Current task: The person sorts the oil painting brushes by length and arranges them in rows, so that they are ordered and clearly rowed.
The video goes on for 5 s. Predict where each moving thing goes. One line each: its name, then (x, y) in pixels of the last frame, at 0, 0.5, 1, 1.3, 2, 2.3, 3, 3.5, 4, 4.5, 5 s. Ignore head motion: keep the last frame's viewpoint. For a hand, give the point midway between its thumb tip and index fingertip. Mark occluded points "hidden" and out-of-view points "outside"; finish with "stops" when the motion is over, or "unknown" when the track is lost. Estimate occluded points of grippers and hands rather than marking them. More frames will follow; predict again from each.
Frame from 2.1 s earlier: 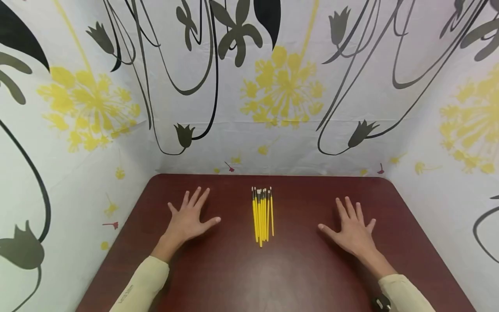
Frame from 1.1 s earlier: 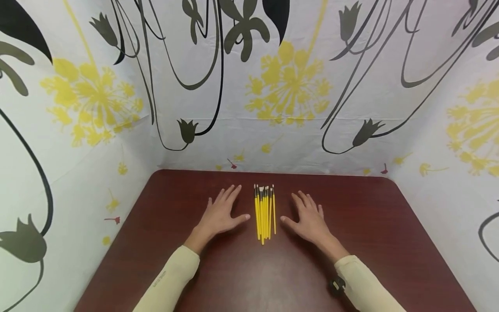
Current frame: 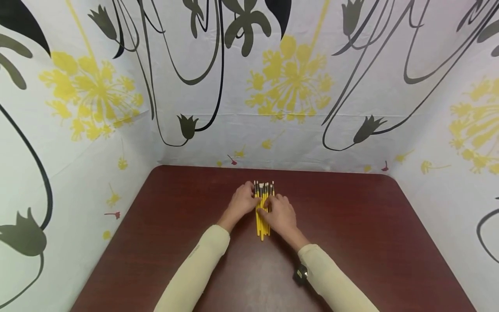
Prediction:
thick yellow paintbrush: (257, 209) (257, 208) (254, 209) (254, 209) (254, 209) (253, 208) (253, 208) (251, 207) (246, 198) (242, 192) (240, 190)
thick yellow paintbrush: (262, 211) (262, 211) (262, 211) (261, 211) (260, 210) (259, 210) (263, 210) (265, 201) (254, 198) (252, 193) (248, 192)
left hand: (261, 195) (260, 194) (260, 194) (260, 193) (260, 193) (260, 194) (258, 197) (260, 196) (253, 187) (247, 181) (247, 181)
right hand: (267, 210) (267, 211) (267, 212) (267, 213) (268, 211) (268, 211) (269, 211) (269, 204) (259, 197) (256, 191) (252, 191)

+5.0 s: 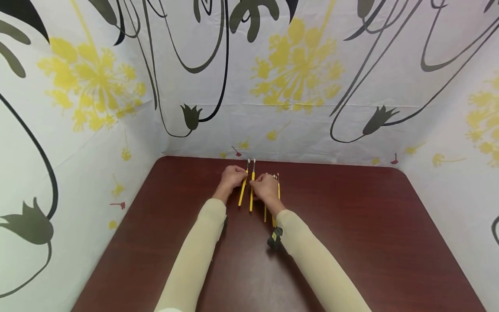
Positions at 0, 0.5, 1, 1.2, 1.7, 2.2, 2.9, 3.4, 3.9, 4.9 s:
left hand: (251, 174) (252, 175) (252, 176) (251, 176) (250, 176) (251, 176) (251, 171) (262, 168) (275, 182) (272, 192)
right hand: (257, 184) (256, 185) (256, 185) (256, 185) (257, 185) (258, 184) (256, 180) (270, 186) (283, 188) (287, 197)

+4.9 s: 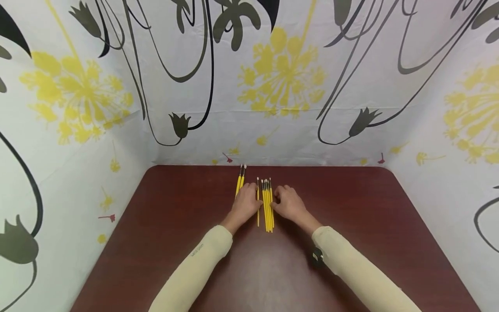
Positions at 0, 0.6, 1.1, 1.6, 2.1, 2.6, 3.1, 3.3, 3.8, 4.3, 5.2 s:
thin yellow paintbrush: (258, 202) (258, 202) (258, 203) (258, 203) (259, 203) (259, 202) (259, 200) (256, 200) (250, 211) (237, 225) (223, 238)
thin yellow paintbrush: (272, 203) (275, 203) (276, 203) (276, 203) (277, 201) (278, 196) (274, 196) (270, 199) (258, 212) (248, 227) (237, 240)
left hand: (264, 196) (262, 195) (262, 198) (263, 201) (264, 200) (263, 202) (262, 201) (263, 201) (255, 210) (242, 224) (228, 236)
right hand: (278, 201) (280, 201) (282, 207) (282, 206) (283, 205) (285, 203) (279, 200) (275, 203) (263, 218) (252, 230) (243, 245)

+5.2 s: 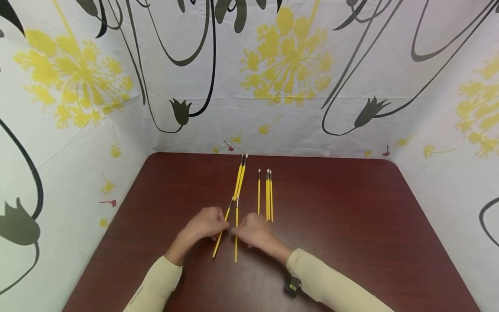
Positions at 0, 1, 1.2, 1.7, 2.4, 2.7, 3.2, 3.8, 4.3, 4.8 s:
left hand: (228, 226) (228, 238) (228, 239) (229, 237) (231, 232) (232, 222) (239, 196) (263, 191) (267, 190) (265, 193)
right hand: (243, 235) (245, 238) (246, 240) (246, 242) (242, 239) (244, 232) (259, 206) (274, 195) stops

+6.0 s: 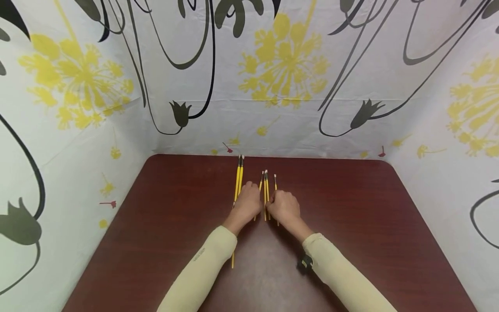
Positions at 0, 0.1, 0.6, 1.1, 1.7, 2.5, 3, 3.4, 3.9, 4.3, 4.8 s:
thin yellow paintbrush: (259, 196) (259, 196) (261, 193) (264, 193) (266, 186) (257, 198) (247, 214) (242, 228) (240, 238) stops
thin yellow paintbrush: (268, 195) (268, 195) (268, 195) (271, 193) (271, 186) (270, 195) (261, 211) (251, 231) (248, 237) (245, 237) (243, 237)
left hand: (262, 197) (262, 197) (266, 201) (265, 202) (265, 196) (260, 204) (251, 218) (246, 235) (241, 245) (238, 244) (237, 242)
right hand: (275, 206) (275, 207) (276, 205) (276, 206) (275, 200) (271, 210) (264, 223) (257, 244) (255, 251) stops

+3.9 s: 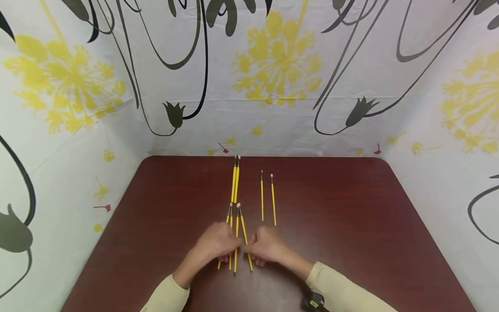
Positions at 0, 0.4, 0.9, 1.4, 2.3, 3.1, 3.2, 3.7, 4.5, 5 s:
left hand: (238, 246) (234, 245) (233, 243) (233, 242) (237, 221) (262, 192) (265, 191) (267, 187) stops
right hand: (252, 252) (250, 255) (248, 254) (248, 253) (255, 222) (274, 198) (275, 197) (275, 194) (276, 196) (275, 199)

